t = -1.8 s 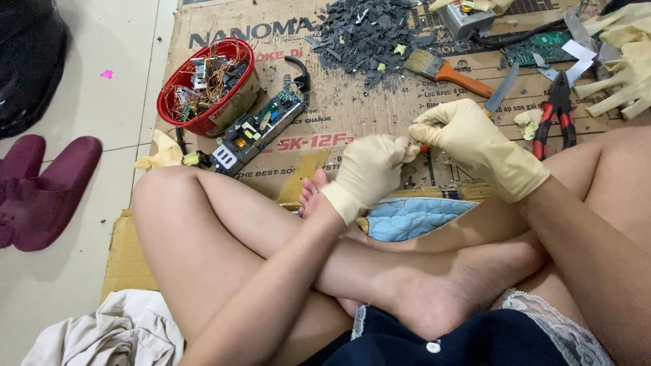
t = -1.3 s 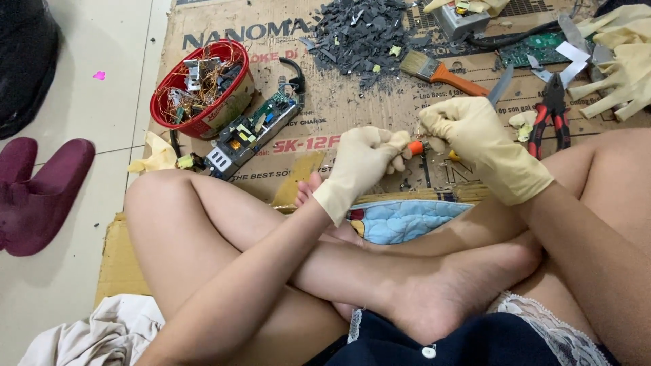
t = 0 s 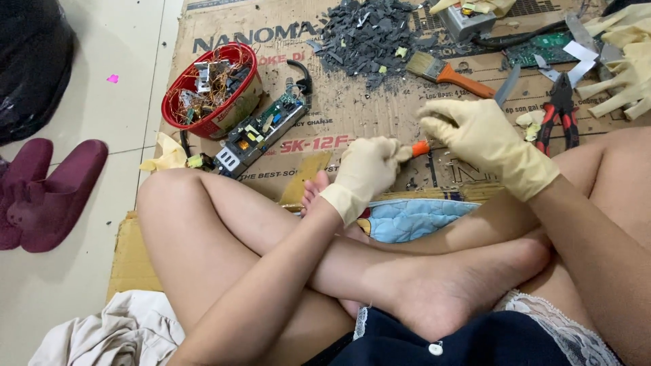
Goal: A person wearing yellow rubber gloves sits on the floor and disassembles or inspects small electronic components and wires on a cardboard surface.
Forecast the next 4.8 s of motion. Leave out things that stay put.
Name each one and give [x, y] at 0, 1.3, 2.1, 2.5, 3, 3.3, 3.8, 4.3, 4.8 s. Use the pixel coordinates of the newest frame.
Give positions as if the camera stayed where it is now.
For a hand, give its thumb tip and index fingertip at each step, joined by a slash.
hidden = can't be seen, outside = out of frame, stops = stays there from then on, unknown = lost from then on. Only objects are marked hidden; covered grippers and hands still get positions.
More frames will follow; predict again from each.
small component with thin copper wire: [406, 145] [409, 139] [410, 138] [405, 144] [397, 134] [393, 139] [395, 150] [403, 145] [390, 146]
left hand: [401, 148]/[402, 157] [403, 133]/[413, 149] [404, 143]/[400, 142] [403, 165]/[396, 159] [395, 122]/[409, 140] [404, 137]/[407, 145] [398, 145]/[397, 159] [400, 155]/[397, 160] [396, 149]/[397, 160]
right hand: [426, 116]/[420, 112] [415, 127]/[404, 123] [409, 128]/[410, 135] [410, 142]/[413, 155] [399, 129]/[401, 128] [403, 126]/[400, 134] [398, 148]/[398, 146] [415, 126]/[413, 137] [393, 145]/[389, 143]

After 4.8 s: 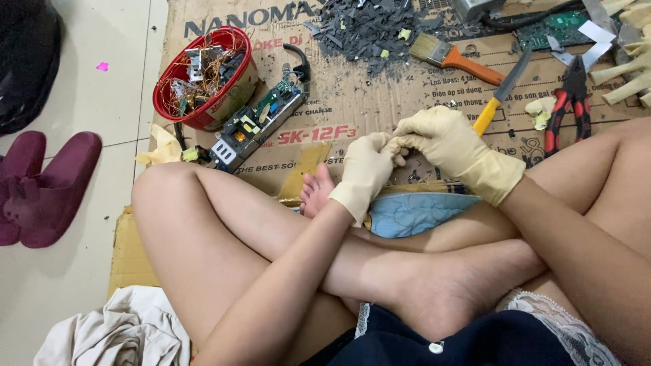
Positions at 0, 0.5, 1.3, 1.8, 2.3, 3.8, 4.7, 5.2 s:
small component with thin copper wire: [396, 140] [397, 133] [403, 138] [398, 132] [407, 137] [409, 133] [408, 139] [413, 141]
left hand: [402, 142]/[403, 154] [393, 117]/[402, 144] [406, 136]/[409, 143] [388, 146]/[391, 143] [412, 138]/[400, 137] [408, 132]/[405, 142] [403, 145]/[407, 139] [415, 145]/[414, 136]
right hand: [398, 139]/[394, 138] [399, 134]/[398, 137] [406, 125]/[406, 133] [405, 118]/[408, 124] [411, 133]/[408, 133] [413, 124]/[417, 121] [408, 127]/[409, 127] [422, 113]/[417, 120]

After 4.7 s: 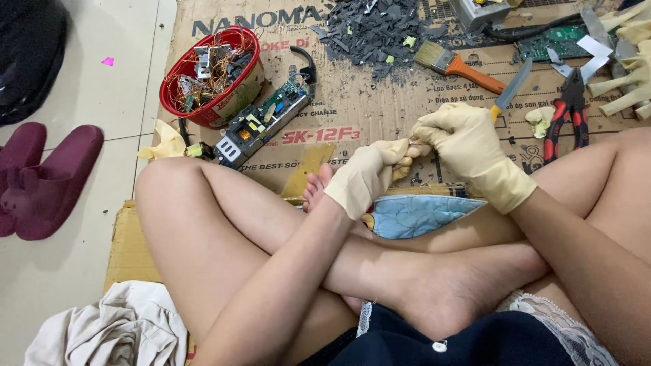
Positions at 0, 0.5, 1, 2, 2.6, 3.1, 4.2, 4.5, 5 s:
small component with thin copper wire: [412, 140] [418, 141] [417, 136] [411, 140] [418, 138] [417, 136] [418, 137] [416, 136] [423, 134]
left hand: [406, 145]/[410, 140] [419, 146]/[418, 137] [411, 134]/[411, 144] [415, 149]/[411, 140] [421, 139]/[417, 132] [421, 140]/[409, 139] [421, 146]/[408, 140] [417, 139]/[408, 142] [439, 150]/[424, 135]
right hand: [414, 128]/[416, 127] [429, 114]/[423, 121] [423, 121]/[423, 122] [412, 139]/[418, 131] [424, 121]/[425, 135] [425, 124]/[422, 134] [425, 121]/[425, 133] [433, 117]/[428, 128] [444, 95]/[440, 105]

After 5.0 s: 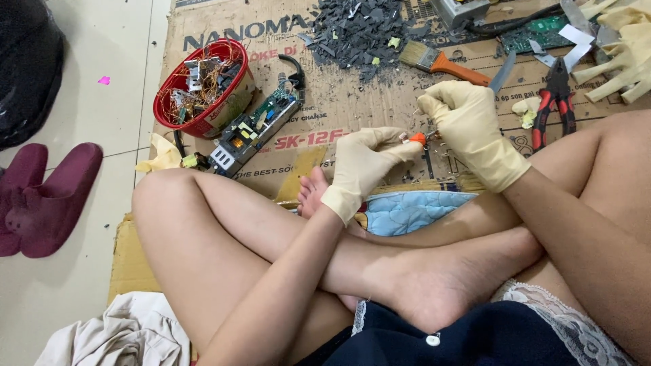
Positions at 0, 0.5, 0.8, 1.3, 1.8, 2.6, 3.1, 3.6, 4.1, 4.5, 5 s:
small component with thin copper wire: [406, 136] [410, 127] [409, 105] [405, 112] [405, 133] [392, 143] [396, 141] [387, 148] [387, 145] [391, 143] [381, 145]
blue and orange screwdriver: [417, 140] [417, 140] [407, 153] [401, 158] [403, 151] stops
left hand: [421, 151]/[407, 137] [409, 135]/[394, 139] [393, 108]/[398, 115] [402, 101]/[399, 121] [400, 138]/[398, 141] [386, 144]/[387, 146] [394, 140]/[389, 146] [381, 135]/[377, 143] [384, 137]/[386, 152] [385, 146]/[387, 155] [373, 139]/[371, 154]
right hand: [423, 97]/[420, 108] [417, 102]/[418, 115] [428, 95]/[421, 107] [404, 107]/[407, 116] [412, 118]/[416, 132] [410, 138]/[403, 140] [412, 136]/[399, 142] [399, 150]/[393, 146] [396, 155]/[391, 153] [408, 141]/[405, 139] [392, 159]/[389, 155]

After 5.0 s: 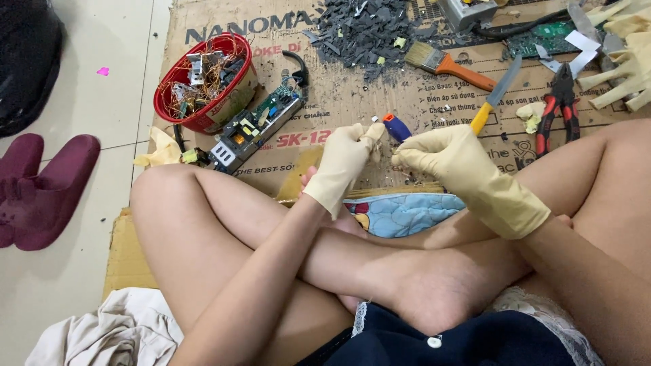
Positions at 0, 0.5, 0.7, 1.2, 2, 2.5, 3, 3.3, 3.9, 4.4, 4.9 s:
small component with thin copper wire: [387, 141] [389, 132] [400, 135] [385, 129] [392, 123] [368, 125] [375, 143] [365, 132] [386, 123] [390, 128] [395, 138]
left hand: [379, 135]/[376, 151] [385, 122]/[386, 148] [389, 131]/[385, 155] [361, 130]/[369, 143] [376, 126]/[376, 146] [348, 121]/[344, 118] [370, 138]/[369, 147] [348, 118]/[356, 135] [381, 114]/[378, 125] [394, 110]/[375, 139] [398, 133]/[388, 151]
right hand: [398, 156]/[395, 151] [417, 138]/[408, 139] [423, 134]/[416, 136] [426, 142]/[414, 134] [457, 116]/[447, 114] [436, 172]/[418, 155] [421, 180]/[413, 177] [424, 158]/[417, 162] [396, 126]/[390, 137] [395, 141]/[388, 144] [400, 157]/[391, 157]

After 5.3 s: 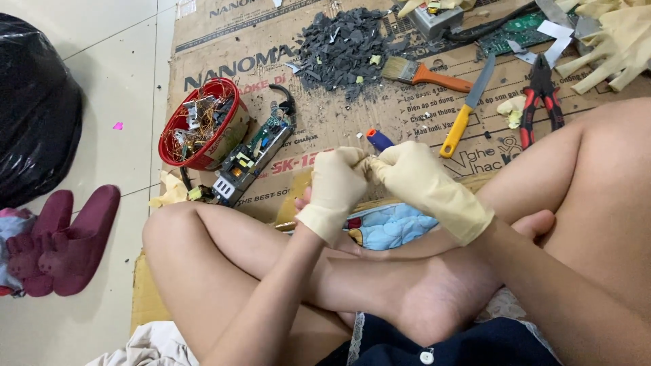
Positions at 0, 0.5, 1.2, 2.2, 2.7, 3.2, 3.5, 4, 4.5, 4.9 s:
small component with thin copper wire: [368, 159] [362, 152] [359, 152] [370, 152] [349, 137] [351, 136] [351, 146] [361, 154] [423, 122] [467, 106]
left hand: [373, 162]/[370, 171] [351, 148]/[358, 147] [353, 138]/[359, 151] [364, 159]/[355, 158] [343, 136]/[340, 162] [344, 150]/[344, 133] [342, 152]/[344, 145] [351, 153]/[358, 160] [403, 203]/[392, 189] [353, 149]/[369, 167]
right hand: [375, 169]/[373, 176] [381, 166]/[377, 169] [381, 164]/[364, 160] [387, 155]/[373, 150] [403, 115]/[385, 143] [409, 116]/[389, 124] [411, 115]/[389, 130] [377, 136]/[375, 135] [444, 101]/[438, 106] [483, 102]/[483, 89]

